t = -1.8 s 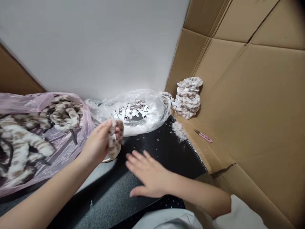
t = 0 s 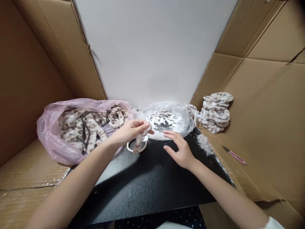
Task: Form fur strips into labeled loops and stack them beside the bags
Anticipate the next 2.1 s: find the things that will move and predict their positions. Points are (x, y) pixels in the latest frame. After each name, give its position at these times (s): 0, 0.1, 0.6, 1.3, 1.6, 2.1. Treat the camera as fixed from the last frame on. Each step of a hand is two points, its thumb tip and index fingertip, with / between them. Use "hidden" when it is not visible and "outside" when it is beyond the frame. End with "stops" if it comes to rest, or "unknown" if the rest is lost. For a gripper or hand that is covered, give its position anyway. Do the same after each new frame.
white and brown fur loop: (141, 138) (142, 140) (143, 143) (147, 140) (146, 135) (133, 125)
left hand: (152, 125)/(151, 131) (153, 126)/(150, 134) (155, 138)/(157, 137) (153, 141)/(157, 137) (150, 125)/(149, 132) (138, 122)/(132, 115)
right hand: (166, 146)/(163, 136) (155, 134)/(153, 125) (153, 131)/(153, 133) (156, 129)/(156, 132) (155, 126)/(155, 129) (147, 148)/(144, 150)

